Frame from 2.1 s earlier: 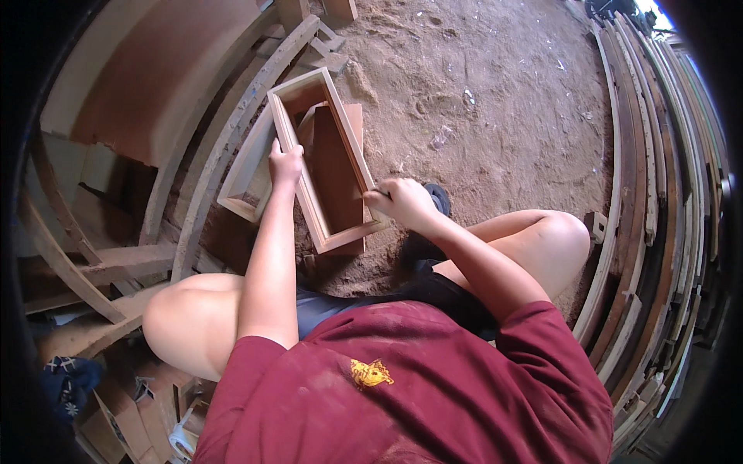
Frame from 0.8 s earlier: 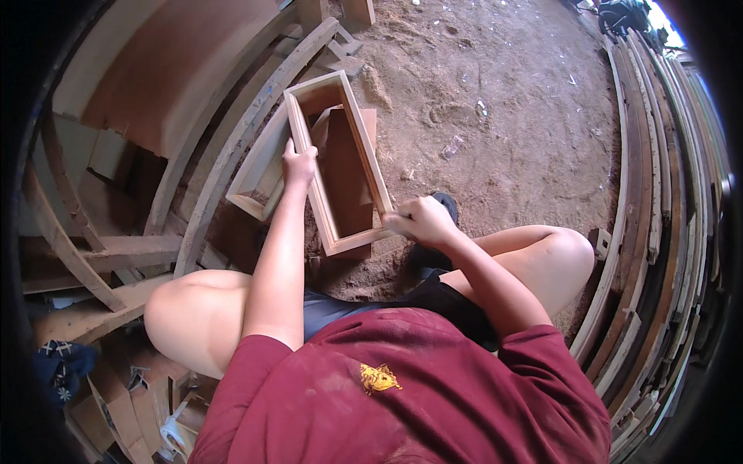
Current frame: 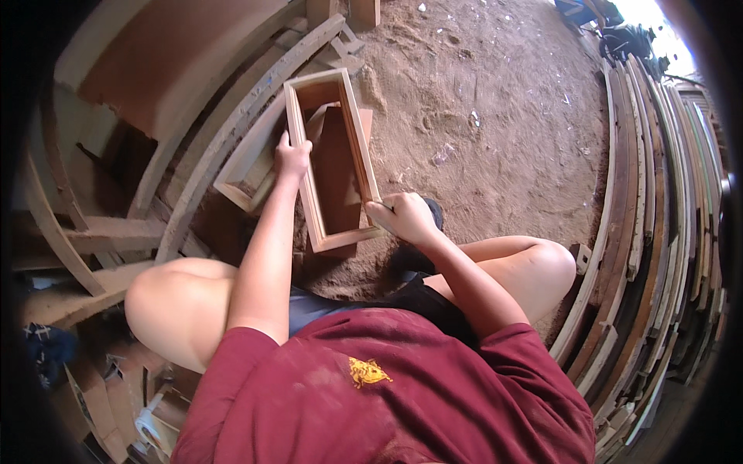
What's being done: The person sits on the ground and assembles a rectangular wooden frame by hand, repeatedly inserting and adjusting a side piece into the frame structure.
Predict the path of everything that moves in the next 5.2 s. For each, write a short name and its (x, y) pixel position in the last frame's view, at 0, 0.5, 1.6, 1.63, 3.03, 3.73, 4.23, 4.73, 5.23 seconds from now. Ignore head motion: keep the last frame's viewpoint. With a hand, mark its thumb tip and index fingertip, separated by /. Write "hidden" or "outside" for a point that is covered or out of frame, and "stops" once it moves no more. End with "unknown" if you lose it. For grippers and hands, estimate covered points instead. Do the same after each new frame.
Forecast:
folded piece of sandpaper: (377, 208) (387, 217) (384, 193) (382, 188) (376, 190) (375, 196) (377, 178) (381, 177) (389, 186)
right hand: (374, 214)/(389, 220) (380, 214)/(398, 229) (374, 188)/(396, 200) (372, 181)/(394, 192) (364, 187)/(381, 187) (364, 202)/(379, 198) (363, 179)/(378, 179) (371, 177)/(383, 173) (380, 184)/(391, 180)

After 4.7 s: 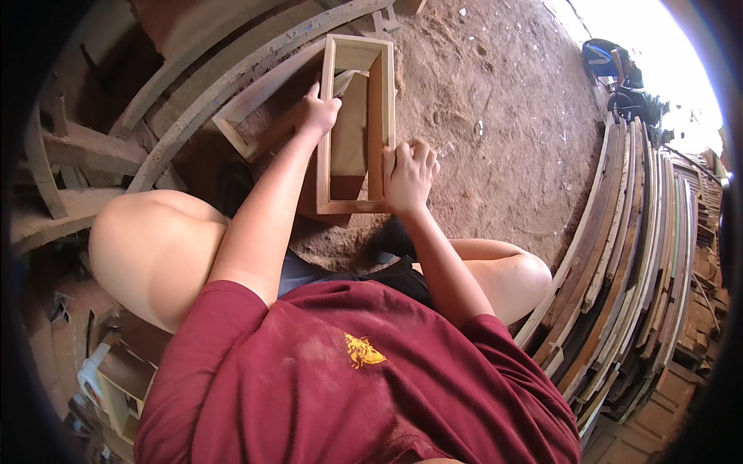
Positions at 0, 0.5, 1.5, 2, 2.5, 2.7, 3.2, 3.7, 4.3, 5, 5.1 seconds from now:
rectangular wooden box frame: (356, 124) (357, 124) (351, 124) (348, 124) (345, 124) (343, 124) (344, 124) (340, 124) (346, 125) stops
folded piece of sandpaper: (398, 155) (402, 166) (402, 197) (397, 184) (395, 200) (396, 185) (396, 189) (392, 199) (396, 203) (393, 178) (392, 195)
right hand: (389, 152)/(400, 152) (395, 162)/(405, 161) (393, 191)/(400, 198) (387, 185)/(400, 188) (385, 196)/(399, 199) (386, 186)/(400, 191) (385, 193)/(397, 191) (385, 197)/(400, 195) (386, 204)/(399, 204) (382, 180)/(396, 183) (383, 189)/(396, 192)

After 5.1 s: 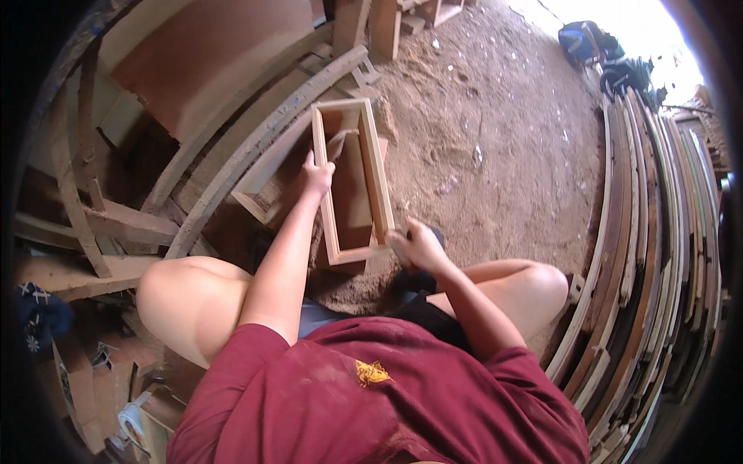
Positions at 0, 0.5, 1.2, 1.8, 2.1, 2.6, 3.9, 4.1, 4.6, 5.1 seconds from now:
right hand: (390, 233)/(404, 233) (387, 232)/(398, 231) (387, 235)/(391, 235) (389, 231)/(401, 237) (390, 232)/(402, 241) (393, 237)/(401, 244) (394, 244)/(404, 247) (394, 237)/(406, 242) (395, 241)/(406, 251) (395, 246)/(407, 254)

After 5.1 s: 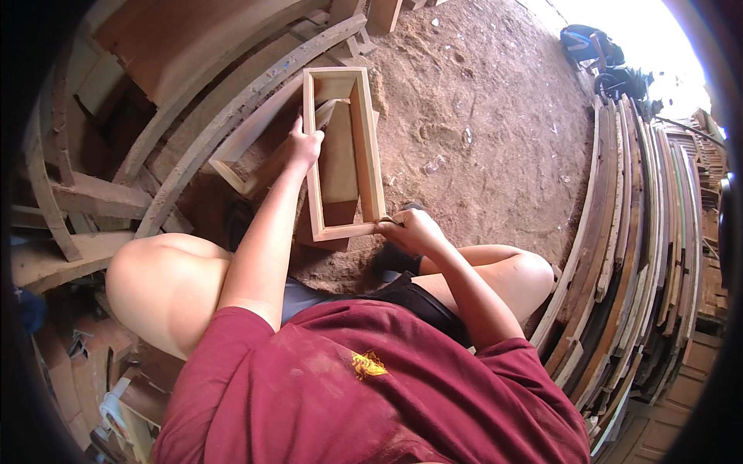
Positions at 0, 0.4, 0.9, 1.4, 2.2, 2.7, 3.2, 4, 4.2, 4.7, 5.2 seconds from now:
folded piece of sandpaper: (390, 222) (391, 218) (382, 201) (382, 190) (384, 178) (376, 101) (371, 84) (374, 83) (372, 74) (388, 136) (420, 209)
right hand: (381, 224)/(392, 233) (382, 215)/(393, 224) (377, 207)/(389, 214) (376, 190)/(387, 201) (378, 173)/(392, 179) (371, 89)/(383, 100) (368, 74)/(378, 82) (370, 75)/(381, 78) (368, 66)/(379, 70) (377, 128)/(391, 135) (412, 201)/(414, 207)

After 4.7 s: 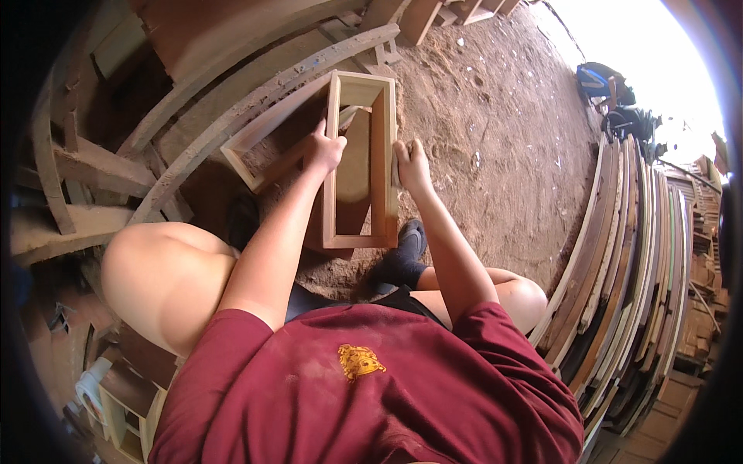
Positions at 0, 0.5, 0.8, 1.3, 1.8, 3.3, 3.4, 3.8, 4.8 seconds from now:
folded piece of sandpaper: (404, 151) (427, 228) (400, 235) (392, 204) (393, 140) (393, 119) (394, 111) (394, 132) (389, 93)
right hand: (394, 141)/(406, 150) (420, 219)/(421, 225) (396, 235)/(405, 232) (386, 204)/(398, 203) (389, 137)/(395, 134) (391, 115)/(395, 113) (390, 108)/(394, 107) (395, 132)/(395, 126) (387, 92)/(395, 94)

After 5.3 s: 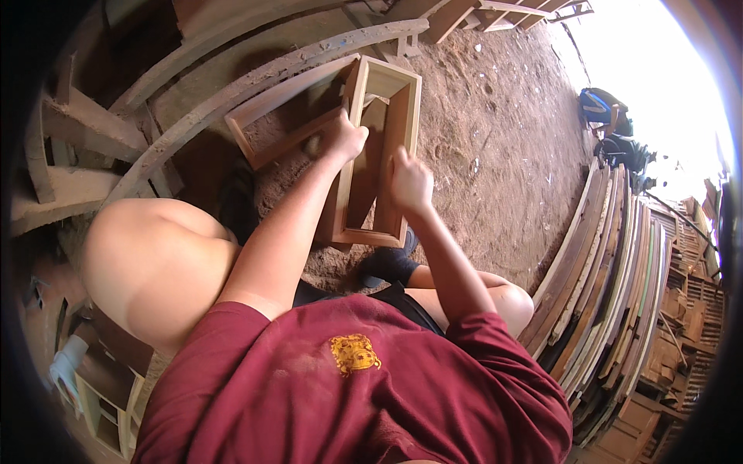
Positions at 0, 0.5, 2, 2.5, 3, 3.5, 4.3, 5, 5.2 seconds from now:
rectangular wooden box frame: (377, 151) (378, 151) (359, 144) (320, 152) (331, 156) (324, 159) stops
folded piece of sandpaper: (396, 162) (433, 214) (555, 203) (544, 207) (516, 208) (468, 203) (416, 174) (416, 144) (416, 163)
left hand: (361, 129)/(344, 112) (359, 126)/(344, 111) (344, 136)/(322, 120) (305, 156)/(278, 162) (355, 215)/(354, 183) (381, 205)/(359, 185) (395, 208)/(382, 185) (399, 212)/(383, 189) (400, 210)/(383, 187)
right hand: (394, 158)/(402, 157) (439, 194)/(430, 205) (544, 200)/(556, 188) (539, 195)/(547, 188) (537, 185)/(512, 186) (473, 180)/(460, 185) (415, 166)/(417, 169) (418, 139)/(418, 142) (415, 151)/(415, 153)

